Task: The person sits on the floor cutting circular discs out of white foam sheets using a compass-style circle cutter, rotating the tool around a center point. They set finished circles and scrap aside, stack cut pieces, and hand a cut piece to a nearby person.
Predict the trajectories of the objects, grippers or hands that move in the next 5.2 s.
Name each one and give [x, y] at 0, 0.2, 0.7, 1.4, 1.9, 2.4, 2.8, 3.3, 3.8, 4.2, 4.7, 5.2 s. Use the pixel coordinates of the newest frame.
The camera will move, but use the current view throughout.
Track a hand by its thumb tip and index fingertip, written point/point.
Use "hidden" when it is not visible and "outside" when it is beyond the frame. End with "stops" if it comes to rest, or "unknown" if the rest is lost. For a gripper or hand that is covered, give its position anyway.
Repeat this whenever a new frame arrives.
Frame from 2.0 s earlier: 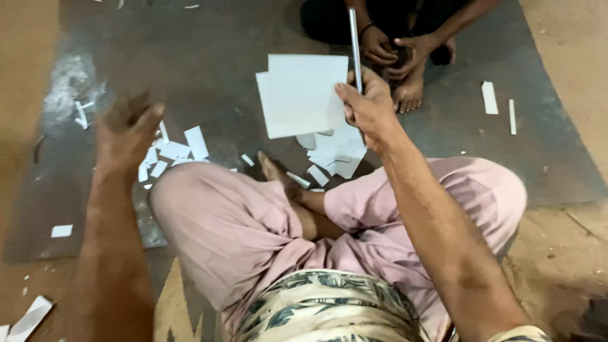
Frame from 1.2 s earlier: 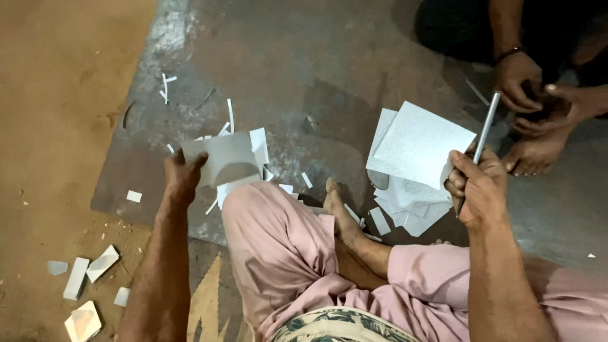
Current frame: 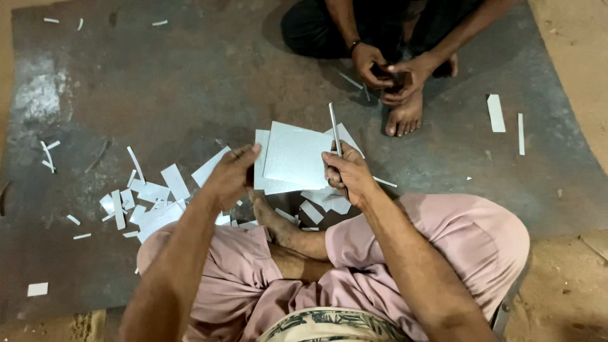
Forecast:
thin metal compass tool: [336, 138] [348, 129] [351, 125] [330, 134] [345, 169] [367, 179] [347, 214] [347, 214] [347, 214] [347, 214] [347, 214] hidden
pair of white square sheets: [297, 155] [305, 146] [311, 141] [295, 164] [301, 160] [217, 127] [208, 144] [203, 140] stops
small bunch of white square sheets: [280, 166] [290, 154] [294, 147] [295, 164] [301, 160] [217, 127] [208, 144] [203, 140] stops
white square sheet: [213, 168] [213, 168] [213, 168] [213, 168] [213, 168] [213, 168] [213, 168] [231, 178] [161, 221] [165, 218] hidden hidden
pair of white square sheets: hidden hidden hidden hidden hidden hidden [329, 174] [329, 174] [326, 136] [321, 145] [330, 129] [321, 126]
small bunch of white square sheets: hidden hidden hidden hidden hidden hidden hidden hidden hidden hidden [125, 274] [171, 209]
left hand: [254, 146]/[266, 151] [233, 172]/[211, 141] [207, 186]/[190, 164] [278, 167]/[276, 161] [280, 166]/[282, 156] [200, 131]/[197, 122] [202, 160]/[181, 146] [223, 182]/[216, 164] [181, 190]/[159, 174] [160, 231]/[141, 213] [122, 269]/[112, 257] [127, 221]/[115, 212]
right hand: [325, 154]/[332, 152] [335, 149]/[343, 147] [340, 145]/[346, 144] [324, 160]/[324, 155] [336, 179]/[336, 182] [386, 181]/[380, 177] [359, 172]/[367, 167] [341, 164]/[346, 157] [329, 146]/[332, 142] [328, 155]/[330, 148] [337, 140]/[339, 133] [331, 133]/[334, 122]

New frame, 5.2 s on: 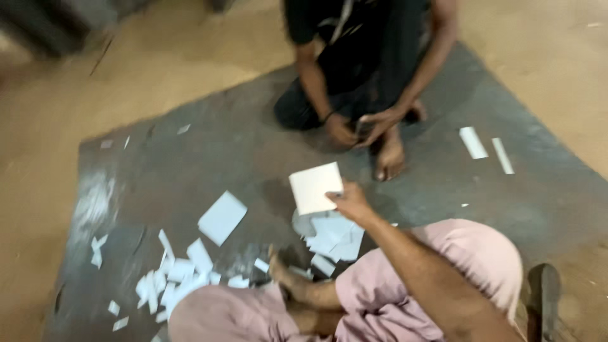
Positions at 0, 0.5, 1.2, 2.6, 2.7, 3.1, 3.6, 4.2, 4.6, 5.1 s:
pair of white square sheets: [316, 188] [328, 180] [310, 214] [337, 177] [340, 174] [332, 183] [310, 216] [316, 223] [313, 207] [225, 203]
small bunch of white square sheets: [198, 285] [232, 220] [299, 239] [301, 236] [292, 230] [285, 228] [310, 216] [316, 223] [313, 207] [225, 203]
left hand: [161, 303]/[151, 296] [213, 245]/[202, 223] [279, 229]/[277, 216] [282, 228]/[278, 218] [271, 224]/[268, 216] [255, 218]/[258, 213] [296, 223]/[285, 225] [299, 224]/[298, 217] [293, 222]/[291, 219] [200, 217]/[198, 219]
right hand: [325, 192]/[327, 183] [340, 175]/[339, 166] [321, 202]/[322, 187] [356, 169]/[361, 156] [361, 166]/[365, 153] [349, 175]/[350, 170] [320, 210]/[322, 205] [325, 219]/[319, 205] [321, 212]/[320, 210] [328, 221]/[329, 214]

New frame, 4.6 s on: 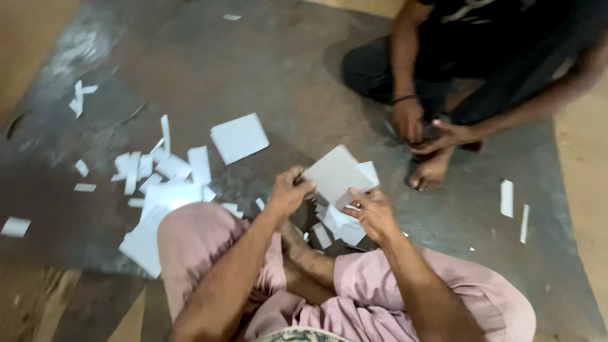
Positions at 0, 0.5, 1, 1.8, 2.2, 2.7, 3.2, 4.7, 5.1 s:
pair of white square sheets: [338, 177] [254, 124] [253, 143] stops
small bunch of white square sheets: [338, 177] [254, 124] [251, 140] stops
white square sheet: hidden hidden [348, 207] [375, 167] [355, 188] [335, 201] [342, 196] [361, 171] [298, 197]
small bunch of white square sheets: hidden hidden hidden [63, 207] [245, 171] [302, 195] [304, 188] [308, 195] [298, 196]
left hand: [314, 182]/[312, 177] [224, 126]/[218, 126] [156, 253]/[138, 219] [51, 193]/[36, 189] [232, 204]/[224, 168] [294, 198]/[296, 187] [291, 191]/[294, 179] [292, 180]/[302, 176] [289, 188]/[288, 171]
right hand: [351, 189]/[348, 185] [346, 198]/[346, 190] [348, 215]/[381, 193] [386, 184]/[388, 180] [364, 199]/[356, 187] [345, 207]/[354, 220] [361, 196]/[365, 212] [386, 186]/[388, 179] [316, 221]/[329, 188]

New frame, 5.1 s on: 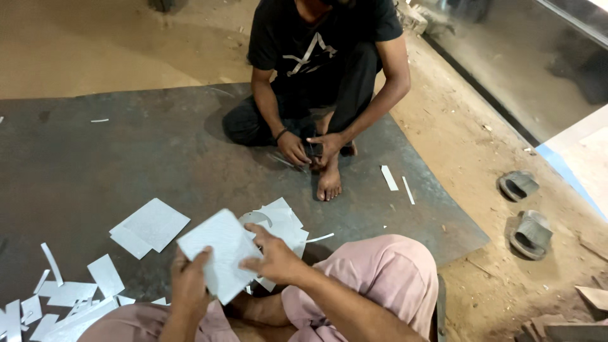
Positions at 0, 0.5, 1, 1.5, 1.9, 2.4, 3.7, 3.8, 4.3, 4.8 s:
white square sheet: [221, 255] [211, 267] [239, 251] [172, 196] [154, 226] stops
small bunch of white square sheets: [221, 255] [211, 267] [239, 251] [172, 196] [154, 226] stops
white square sheet: hidden hidden hidden [257, 244] [257, 244] [265, 249] [274, 180] [288, 165] [277, 208] [251, 240]
white square sheet: hidden hidden hidden hidden hidden hidden hidden hidden [26, 299] [244, 244]
left hand: [207, 250]/[203, 235] [194, 243]/[192, 235] [214, 251]/[205, 237] [143, 208]/[139, 198] [93, 321]/[53, 305] outside [80, 340]/[49, 336] outside/[46, 340] [1, 307]/outside [214, 240]/[223, 235]
right hand: [244, 267]/[244, 232] [245, 292]/[242, 249] [269, 248]/[262, 235] [261, 208]/[257, 204] [265, 264]/[265, 230] [270, 239]/[274, 227] [288, 198]/[297, 191] [303, 180]/[314, 170] [295, 215]/[296, 202] [273, 242]/[268, 221]

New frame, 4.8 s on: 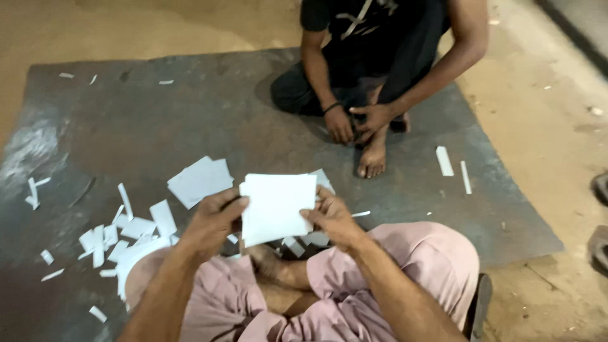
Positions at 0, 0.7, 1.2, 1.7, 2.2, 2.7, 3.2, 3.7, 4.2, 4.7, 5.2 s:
grey notched disc template: [289, 194] [289, 194] [289, 194] [289, 194] [289, 194] [289, 194] [292, 200] [260, 227] stops
white square sheet: [279, 206] [306, 185] [307, 173] [290, 203] [279, 192] [204, 183] stops
white square sheet: [275, 209] [303, 186] [300, 172] [290, 203] [280, 192] [204, 183] stops
white square sheet: hidden [138, 263] [123, 202] [290, 203] [280, 192] [204, 183] stops
white square sheet: hidden hidden hidden hidden hidden hidden hidden [311, 224] [297, 183] [298, 195] [278, 210]
small bunch of white square sheets: hidden hidden hidden hidden hidden hidden [148, 256] [125, 269] [168, 204] [284, 240] [268, 206]
left hand: [244, 201]/[253, 197] [124, 263]/[109, 270] [88, 231]/[95, 228] [268, 209]/[262, 207] [257, 196]/[254, 189] [182, 180]/[135, 192] [152, 262]/[115, 251] [114, 263]/[89, 272] [145, 198]/[146, 193] [266, 247]/[266, 222] [221, 201]/[240, 195]
right hand: [300, 211]/[299, 190] [321, 193]/[326, 183] [324, 188]/[323, 170] [307, 207]/[307, 197] [314, 196]/[313, 194] [308, 208]/[315, 195] [294, 205]/[308, 185] [314, 231]/[326, 198] [308, 186]/[308, 180] [308, 203]/[312, 190] [289, 216]/[289, 203]

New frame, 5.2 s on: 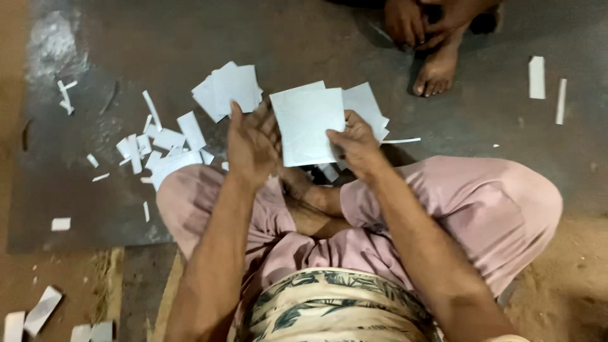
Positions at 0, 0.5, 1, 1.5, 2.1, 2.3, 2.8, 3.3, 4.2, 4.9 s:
white square sheet: [313, 126] [225, 82] [227, 93] [227, 93] [230, 96] [234, 98] [282, 48] [320, 76] [277, 84] [335, 89]
small bunch of white square sheets: [302, 122] [224, 82] [223, 89] stops
left hand: [249, 113]/[271, 108] [209, 93]/[187, 70] [200, 52]/[166, 25] [178, 144]/[162, 119] [220, 124]/[220, 119] [222, 123]/[222, 120] [229, 110]/[215, 77] [232, 122]/[213, 85] [247, 96]/[240, 85] [155, 179]/[145, 177]
right hand: [325, 135]/[327, 120] [379, 104]/[397, 74] [361, 115]/[366, 106] [336, 144]/[345, 114] [258, 103]/[264, 90] [252, 102]/[261, 95] [312, 58]/[312, 63] [353, 87]/[347, 91] [302, 101]/[309, 79] [354, 98]/[360, 83]

